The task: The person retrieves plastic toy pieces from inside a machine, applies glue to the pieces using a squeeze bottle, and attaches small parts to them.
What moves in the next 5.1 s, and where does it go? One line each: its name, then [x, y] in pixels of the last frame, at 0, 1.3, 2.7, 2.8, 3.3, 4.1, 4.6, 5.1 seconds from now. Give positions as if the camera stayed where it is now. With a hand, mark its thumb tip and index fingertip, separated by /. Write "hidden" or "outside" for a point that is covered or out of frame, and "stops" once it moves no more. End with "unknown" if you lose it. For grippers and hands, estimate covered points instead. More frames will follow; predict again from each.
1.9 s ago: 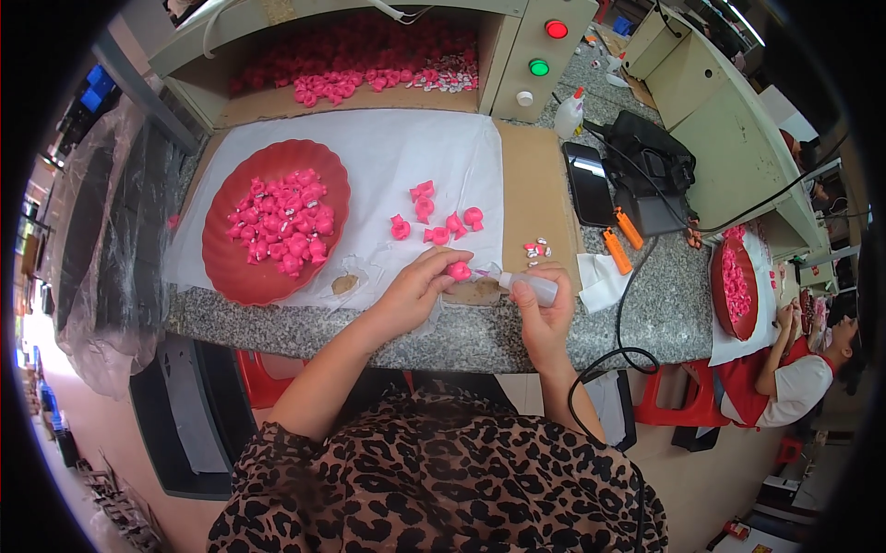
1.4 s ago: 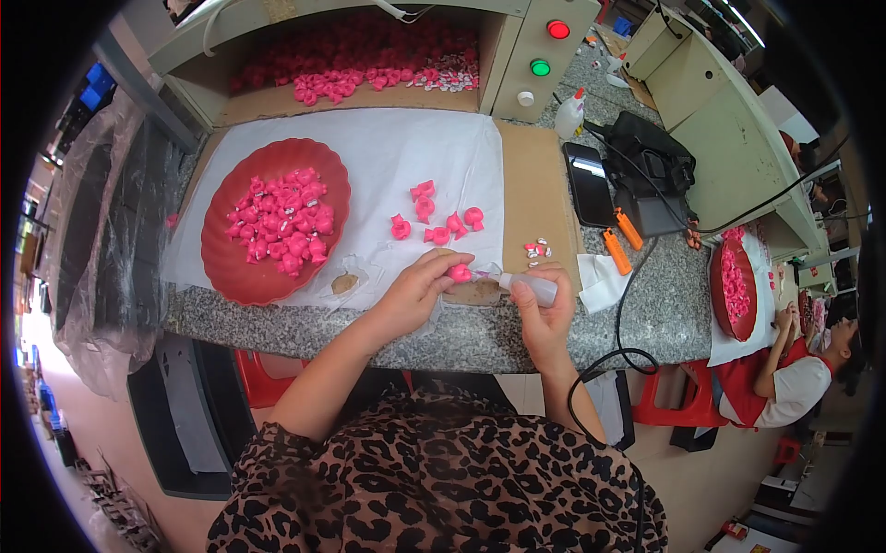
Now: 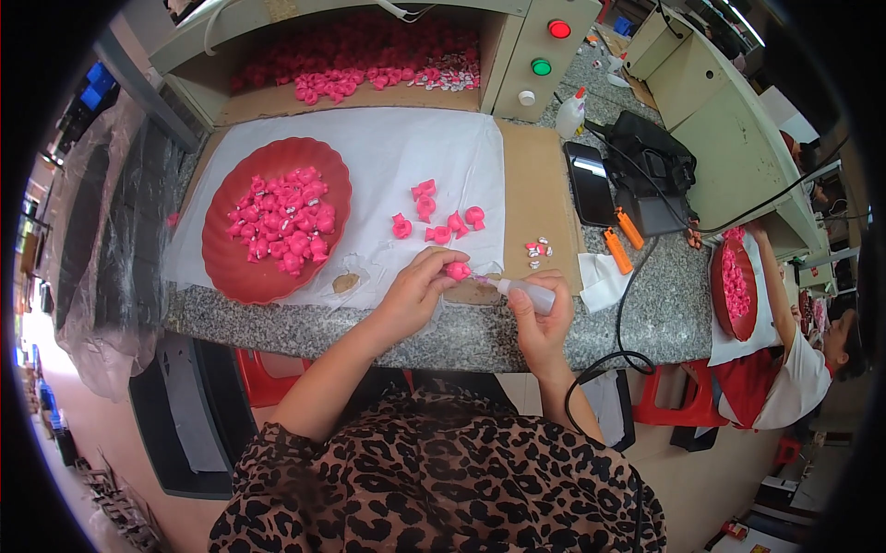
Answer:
small glue squeeze bottle with purple tip: [529, 294] [584, 273] [516, 298] [517, 298] [504, 308] stops
pink plastic toy piece: [457, 270] [456, 267] [473, 281] [473, 281] [475, 285] [478, 283] stops
small white and pink toy part: [534, 264] [534, 264] [486, 282] [487, 282] [482, 286] hidden hidden hidden
left hand: [453, 282]/[464, 262] [470, 286]/[458, 268] [477, 291]/[480, 272] [476, 290]/[481, 275] [480, 293]/[483, 283] [485, 292]/[500, 287] stops
right hand: [515, 295]/[529, 289] [587, 273]/[589, 259] [493, 291]/[494, 285] [494, 292]/[495, 285] [493, 286]/[487, 285] [495, 287]/[485, 287] [497, 288]/[484, 289] [503, 283]/[489, 286]

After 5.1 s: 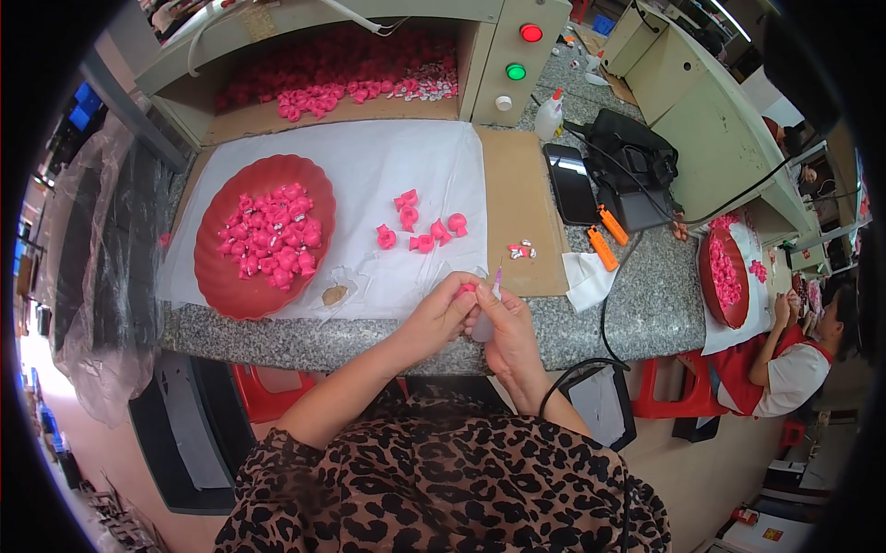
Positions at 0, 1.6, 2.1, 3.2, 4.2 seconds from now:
small glue squeeze bottle with purple tip: [486, 317] [486, 298] [525, 285] [507, 297] [506, 295]
pink plastic toy piece: [386, 238] [442, 289] [438, 268] stops
left hand: [476, 297]/[483, 297] [442, 293]/[440, 283] [446, 283]/[444, 263] stops
right hand: [488, 286]/[474, 290] [498, 283]/[481, 277] [519, 284]/[523, 272] [492, 301]/[506, 289] [495, 296]/[505, 287]

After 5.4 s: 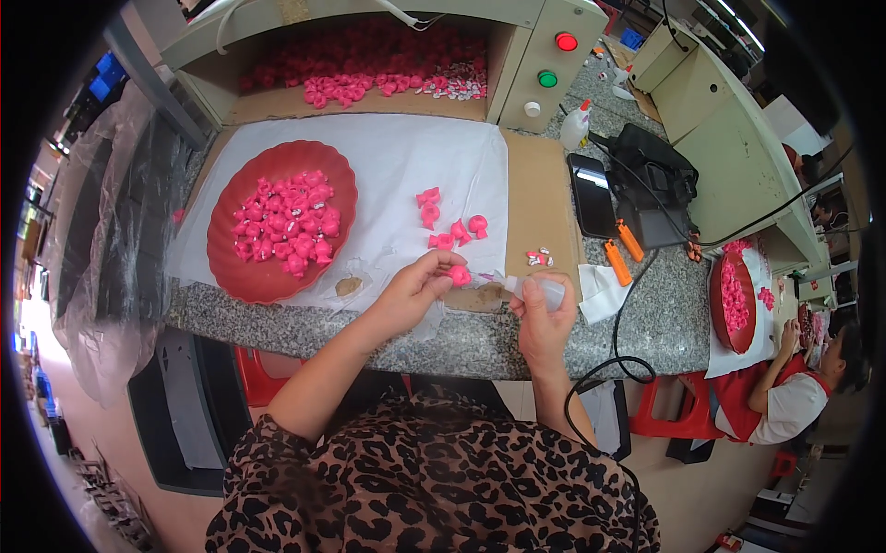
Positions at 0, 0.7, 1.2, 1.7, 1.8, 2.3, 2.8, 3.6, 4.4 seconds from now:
small glue squeeze bottle with purple tip: [537, 290] [533, 294] [531, 297] [528, 301] [528, 302] [528, 297] [574, 285] [568, 264] [515, 291]
small white and pink toy part: hidden hidden hidden hidden hidden [543, 258] [543, 258] [542, 260] [478, 286]
left hand: [454, 284]/[464, 268] [452, 287]/[465, 273] [451, 287]/[463, 270] [452, 284]/[460, 267] [452, 285]/[460, 268] [452, 285]/[461, 268] [457, 290]/[459, 267] [470, 293]/[462, 282] [467, 289]/[475, 274]
right hand: [531, 284]/[537, 281] [520, 292]/[530, 289] [518, 293]/[530, 290] [513, 298]/[527, 293] [512, 299]/[526, 294] [515, 295]/[527, 290] [572, 287]/[577, 271] [555, 268]/[559, 261] [487, 288]/[486, 286]

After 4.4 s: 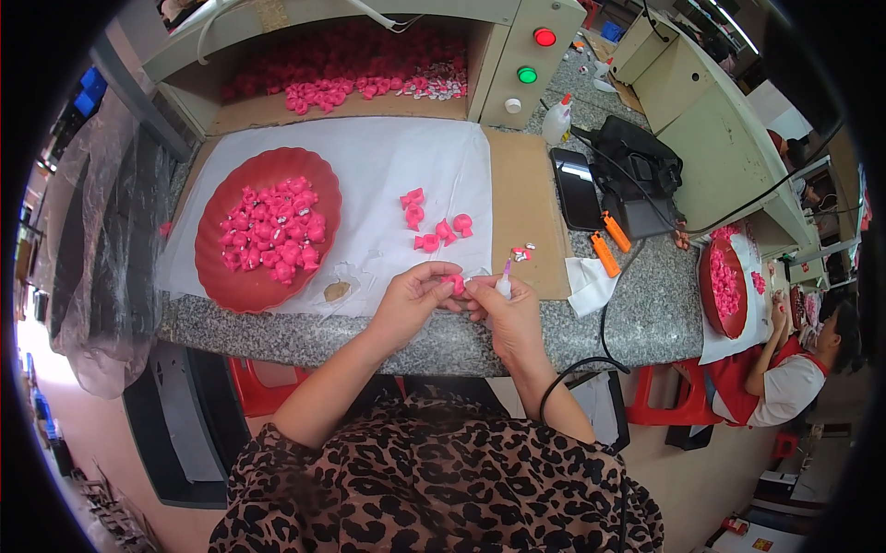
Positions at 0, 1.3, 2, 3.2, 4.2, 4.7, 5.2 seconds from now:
small glue squeeze bottle with purple tip: [503, 288] [496, 306] [490, 307] [492, 313] [499, 297] [494, 270] [523, 291]
pink plastic toy piece: [426, 242] [426, 242] [426, 242] [426, 242] [429, 243] [463, 279] [443, 269]
left hand: [455, 288]/[462, 273] [464, 293]/[478, 286] [462, 296]/[480, 285] [472, 295]/[483, 289] [430, 258]/[425, 237] [464, 290]/[466, 280] [450, 284]/[446, 267]
right hand: [474, 286]/[474, 284] [478, 293]/[472, 289] [472, 293]/[467, 293] [485, 288]/[476, 298] [508, 287]/[491, 275] [503, 270]/[496, 259] [518, 287]/[522, 281]

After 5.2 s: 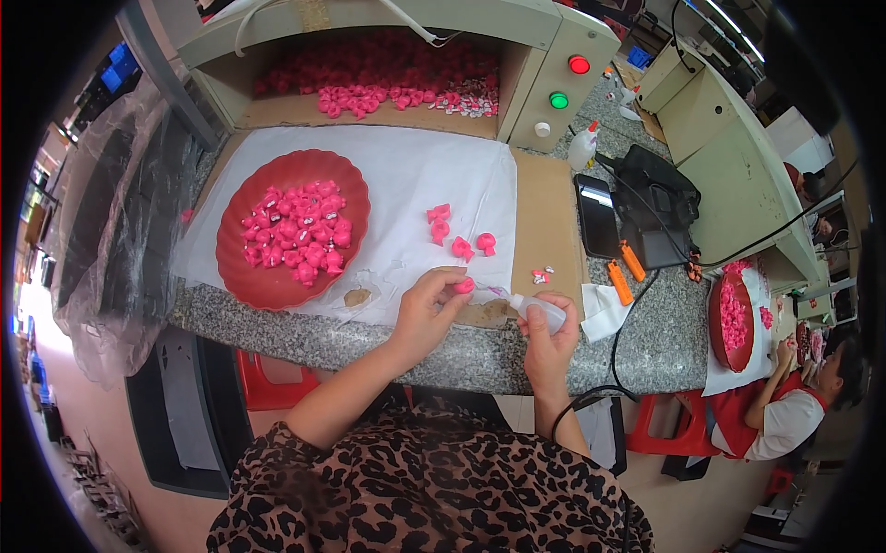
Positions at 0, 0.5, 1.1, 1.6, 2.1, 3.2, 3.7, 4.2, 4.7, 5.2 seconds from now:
small glue squeeze bottle with purple tip: [540, 312] [527, 320] [525, 321] [528, 317] [546, 307] [533, 312] [532, 317] [533, 317] [553, 299] [591, 284]
right hand: [536, 308]/[540, 303] [516, 319]/[528, 313] [513, 320]/[528, 312] [517, 316]/[530, 310] [543, 302]/[547, 299] [520, 311]/[535, 305] [519, 313]/[536, 307] [520, 316]/[535, 311] [555, 305]/[554, 301] [570, 282]/[570, 282]

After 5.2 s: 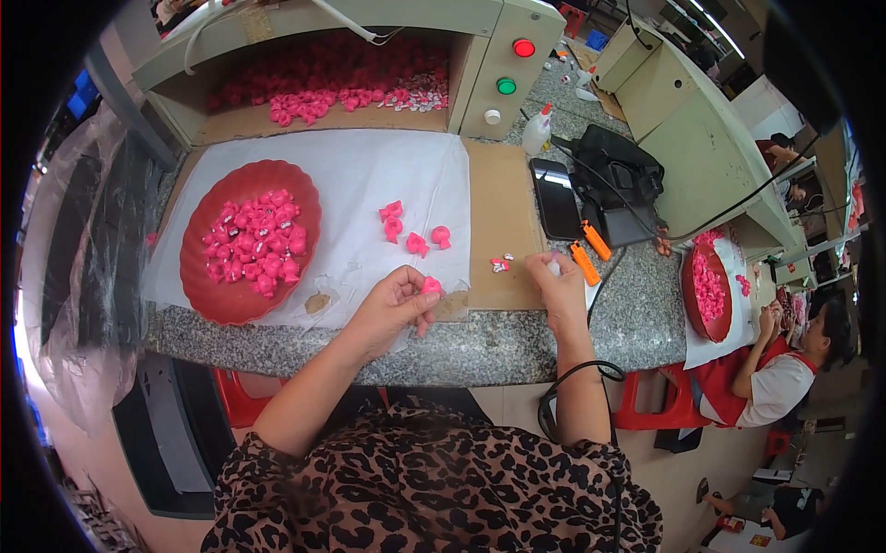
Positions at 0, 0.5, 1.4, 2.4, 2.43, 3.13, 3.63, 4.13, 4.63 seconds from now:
small glue squeeze bottle with purple tip: [555, 268] [525, 267] [488, 317] [483, 320] [484, 320] [475, 325] stops
pink plastic toy piece: [431, 288] [437, 296] [443, 306] [450, 305] [450, 305] [446, 303] [452, 305] [454, 305] [434, 299]
small white and pink toy part: [504, 265] [503, 264] [448, 306] hidden hidden hidden hidden hidden hidden
left hand: [437, 297]/[431, 293] [438, 300]/[441, 289] [446, 309]/[450, 299] [450, 312]/[458, 298] [450, 313]/[461, 300] [452, 310]/[464, 313] [450, 306]/[464, 310] [456, 306]/[466, 309] [429, 304]/[446, 298]
right hand: [532, 268]/[533, 267] [510, 270]/[513, 263] [460, 311]/[458, 309] [465, 305]/[460, 307] [464, 306]/[459, 306] [459, 308]/[449, 309] [463, 306]/[452, 309] [467, 304]/[458, 311] [473, 296]/[460, 311]

